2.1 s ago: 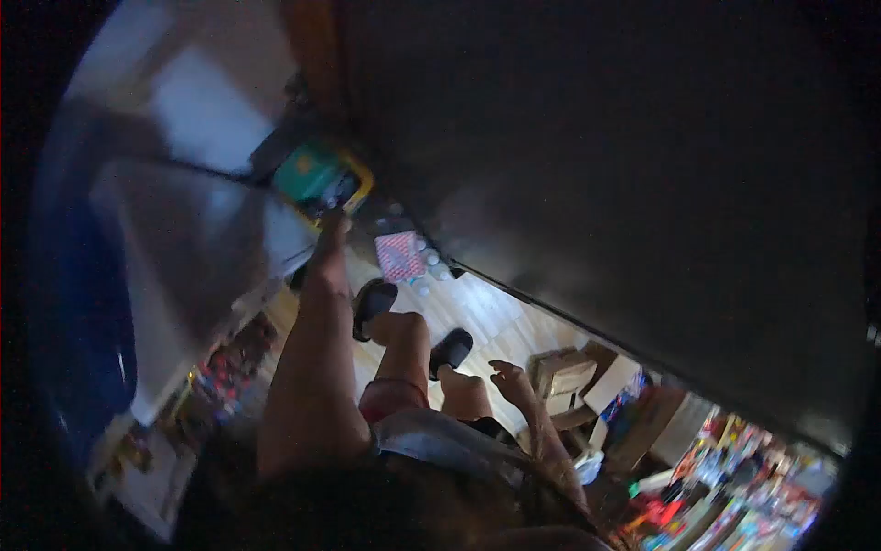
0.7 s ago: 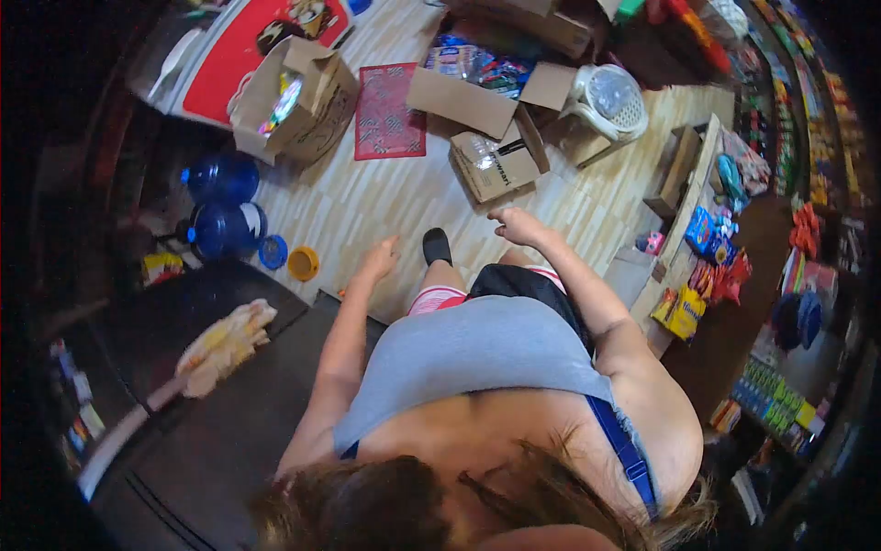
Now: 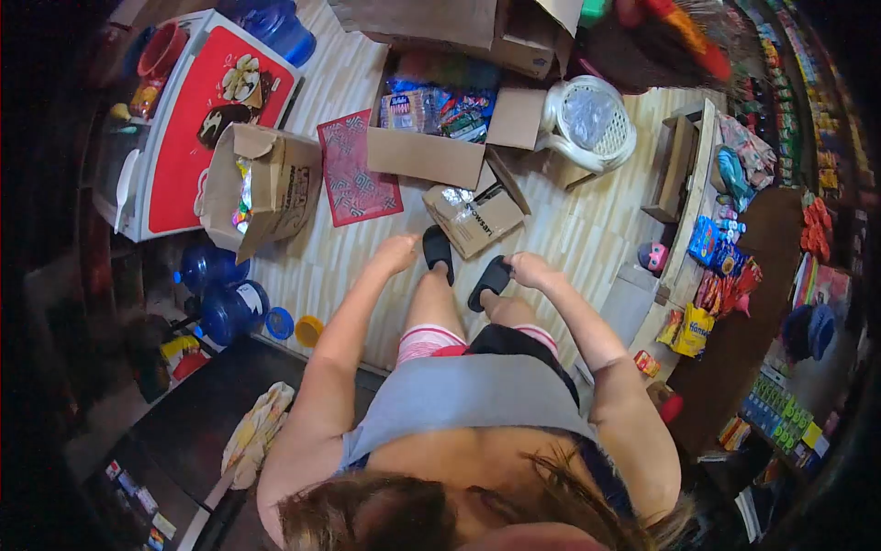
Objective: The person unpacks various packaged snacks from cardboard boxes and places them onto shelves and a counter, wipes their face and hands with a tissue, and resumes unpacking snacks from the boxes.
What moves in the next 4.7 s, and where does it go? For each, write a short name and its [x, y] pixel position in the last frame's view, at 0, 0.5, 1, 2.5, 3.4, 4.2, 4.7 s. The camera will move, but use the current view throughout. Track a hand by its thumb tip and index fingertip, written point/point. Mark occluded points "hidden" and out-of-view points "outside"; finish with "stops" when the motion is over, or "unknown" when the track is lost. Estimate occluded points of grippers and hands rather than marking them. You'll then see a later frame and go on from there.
rainbow feather duster: [440, 72] [440, 72] [449, 82] [218, 158] [230, 177] stops
clear SkyFlakes cracker pack: [409, 112] [409, 112] [409, 112] [409, 112] [413, 107] [585, 196] [666, 323]
left hand: [413, 253]/[417, 236] [443, 161]/[449, 151] [448, 160]/[451, 136] [230, 164]/[225, 167] [424, 107]/[416, 105] [574, 154]/[583, 172] [584, 194]/[586, 192]
right hand: [515, 274]/[507, 263] [513, 125]/[514, 111] [518, 88]/[520, 83] [457, 190]/[452, 183] [480, 200]/[476, 192] [587, 230]/[579, 211] [646, 337]/[651, 328]

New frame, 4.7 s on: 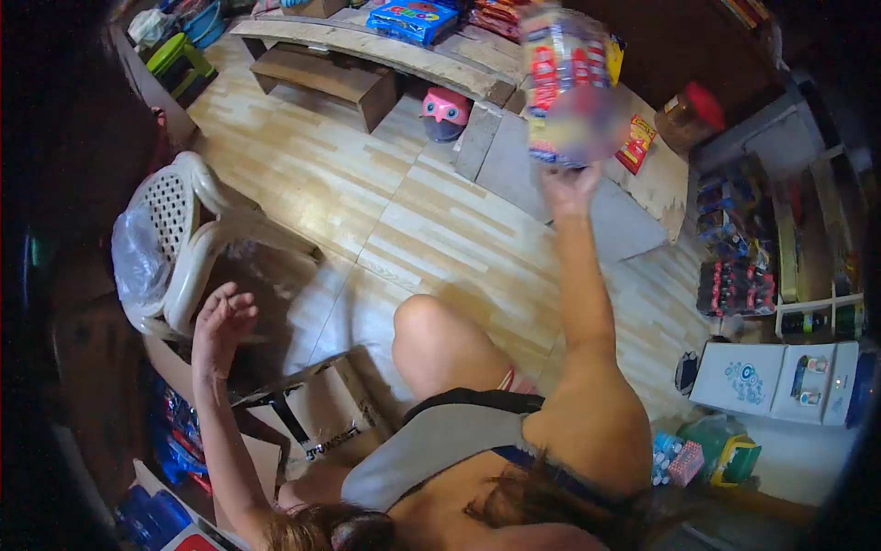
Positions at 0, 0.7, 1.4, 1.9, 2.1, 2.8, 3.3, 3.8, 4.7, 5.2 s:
clear SkyFlakes cracker pack: [567, 85] [632, 99] [628, 115] stops
dark blue snack multipack: [166, 408] [166, 408] [166, 408] [166, 408] [166, 408] [166, 408] [147, 412] [155, 454] [651, 74] [654, 88]
left hand: [222, 300]/[233, 285] [247, 290]/[252, 283] [262, 329]/[263, 321] [197, 440]/[185, 435] [194, 449]/[184, 454] [189, 472]/[174, 471] [144, 426]/[141, 423] [135, 459]/[130, 461] [232, 319]/[231, 316] [234, 369]/[229, 363]
right hand: [597, 138]/[575, 124] [643, 89]/[636, 86] [629, 157]/[636, 146] [534, 159]/[536, 140] [446, 229]/[430, 199] [285, 374]/[264, 362] [284, 399]/[264, 388] [171, 454]/[122, 448] [672, 100]/[682, 75] [651, 112]/[656, 89]

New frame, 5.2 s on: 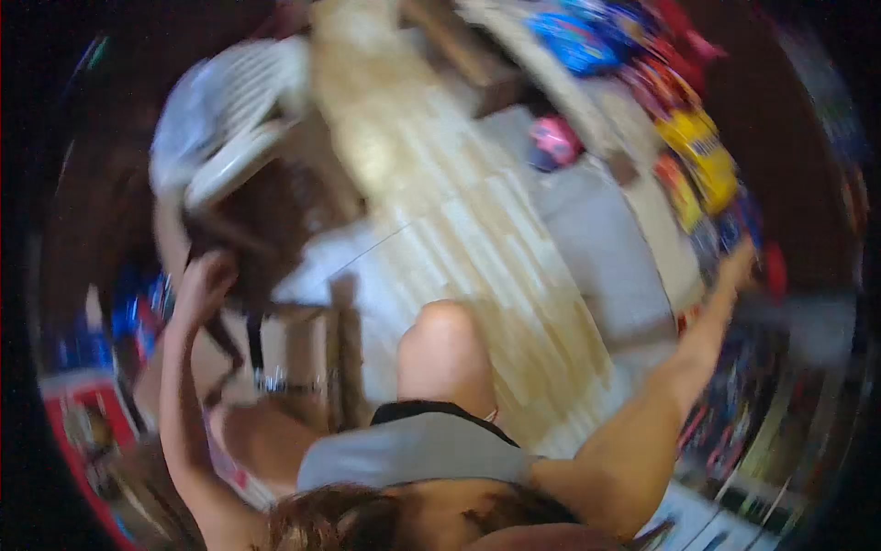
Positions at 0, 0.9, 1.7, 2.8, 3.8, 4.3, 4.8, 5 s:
large shiny blue snack bag: hidden [122, 302] [95, 322] [760, 213] [739, 191] stops
blue and red Nissin multipack: hidden [159, 258] hidden [80, 285] [586, 152] [815, 244] [777, 226] [783, 223]
left hand: [230, 276]/[228, 267] [123, 315]/[108, 316] [74, 339]/[78, 332] [77, 302]/[71, 297] [472, 79]/[481, 82] [488, 127]/[485, 122] [502, 118]/[500, 113] [470, 141]/[470, 136]
right hand: [732, 252]/[747, 235] [412, 317]/[393, 292] [128, 386]/[81, 295] [764, 252]/[802, 245] [611, 238]/[676, 170] [804, 245]/[829, 266] [774, 218]/[799, 231] [775, 189]/[796, 195]

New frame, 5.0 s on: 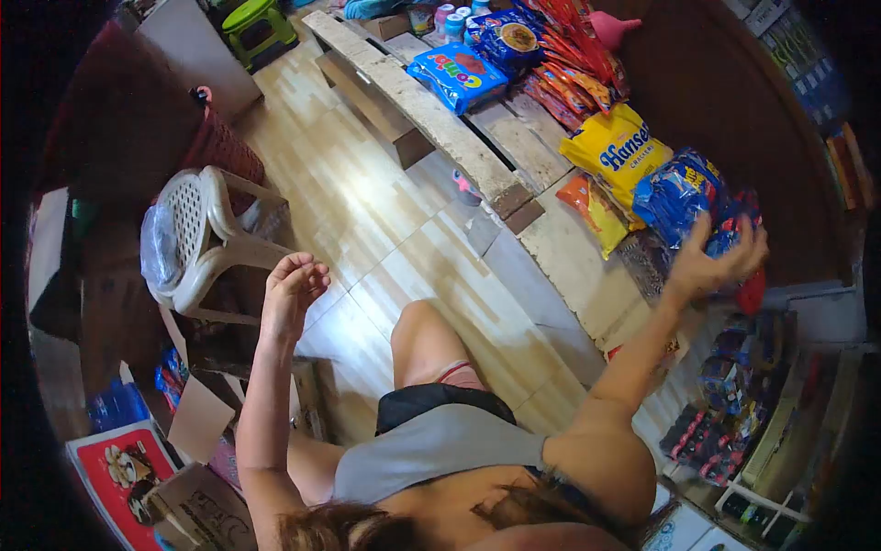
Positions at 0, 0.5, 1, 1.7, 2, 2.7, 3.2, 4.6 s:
blue Combi snack pack: [457, 76] [452, 77] [465, 87] [511, 121] [515, 130] stops
blue Combi snack pack: hidden hidden hidden hidden hidden [156, 426] [165, 402] [148, 439]
left hand: [308, 264]/[309, 258] [272, 298]/[273, 292] [209, 382]/[207, 376] [190, 432]/[189, 427] [193, 415]/[180, 408] [204, 406]/[185, 400] [196, 403]/[182, 398] [155, 419]/[154, 409]
right hand: [700, 206]/[736, 209] [454, 123]/[470, 85] [476, 105]/[476, 94] [511, 144]/[516, 115] [391, 236]/[371, 214] [182, 412]/[179, 410] [169, 384]/[157, 378] [186, 344]/[181, 338]

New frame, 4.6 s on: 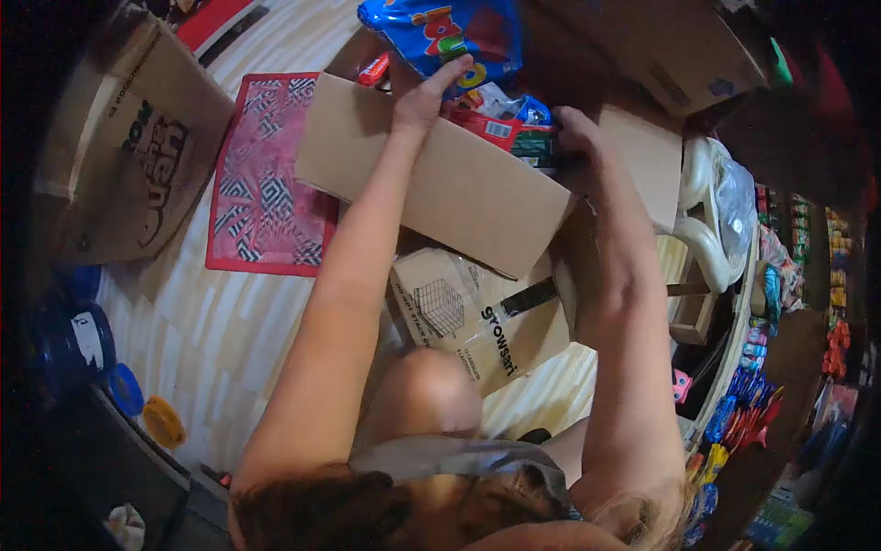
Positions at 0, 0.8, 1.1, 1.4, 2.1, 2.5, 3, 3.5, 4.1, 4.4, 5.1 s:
blue Combi snack pack: [447, 34] [512, 112] [673, 224] [748, 395] [748, 421] [729, 416] stops
blue Combi snack pack: [512, 107] [614, 227] [536, 353] stops
green and orange snack pack: [535, 146] [535, 146] [535, 146] [535, 146] [535, 146] [535, 146] [558, 141] [619, 171] [706, 321] [746, 372] [754, 369]
red Nissin wafer pack: [485, 128] [485, 128] [485, 128] [485, 128] [485, 128] [485, 128] [485, 128] [485, 128] [505, 121] [517, 118] [731, 337]
left hand: [461, 60]/[461, 51] [454, 136]/[468, 109] [638, 231]/[640, 205] [722, 387]/[725, 353] [665, 385]/[667, 356] [614, 356]/[618, 326] [541, 133]/[549, 113] [599, 171]/[604, 163] [480, 112]/[474, 105] [496, 113]/[498, 94] [714, 331]/[727, 329]
right hand: [552, 136]/[548, 119] [655, 267]/[651, 236] [630, 328]/[663, 270] [727, 444]/[761, 374] [740, 425]/[754, 427] [732, 416]/[739, 412] [647, 396]/[652, 376] [649, 292]/[663, 261] [701, 346]/[733, 312] [734, 384]/[758, 374] [748, 373]/[752, 370]

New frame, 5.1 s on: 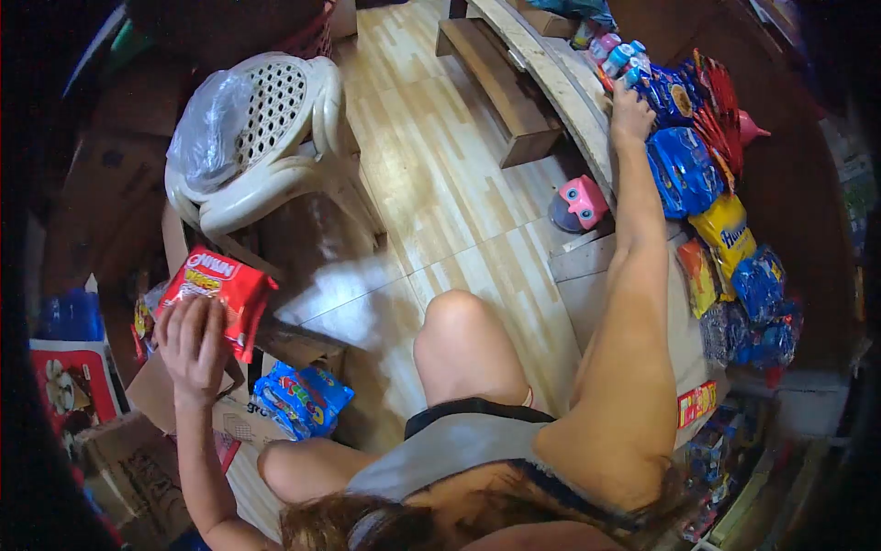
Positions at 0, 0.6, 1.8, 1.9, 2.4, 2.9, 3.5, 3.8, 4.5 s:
green and orange snack pack: [610, 85] [618, 118] stops
red Nissin wafer pack: [218, 299] [352, 248] [687, 348] [687, 347] hidden hidden hidden [687, 355] [687, 355]
white Rebisco crackers pack: [159, 312] [159, 312] [159, 312] [159, 312] [159, 312] [156, 320] [107, 325] [121, 296] [582, 133]
left hand: [211, 321]/[211, 300] [342, 277]/[354, 263] [310, 267]/[320, 243] [304, 269]/[313, 244] [171, 293]/[154, 273] [172, 351]/[157, 342] [156, 348]/[141, 334] [106, 338]/[113, 293] [494, 203]/[442, 102]
right hand: [618, 96]/[619, 87] [483, 161]/[470, 135] [700, 352]/[717, 359] [694, 344]/[710, 347] [497, 222]/[499, 196] [157, 303]/[158, 295] [94, 290]/[95, 282] [101, 285]/[111, 270] [541, 183]/[599, 108]

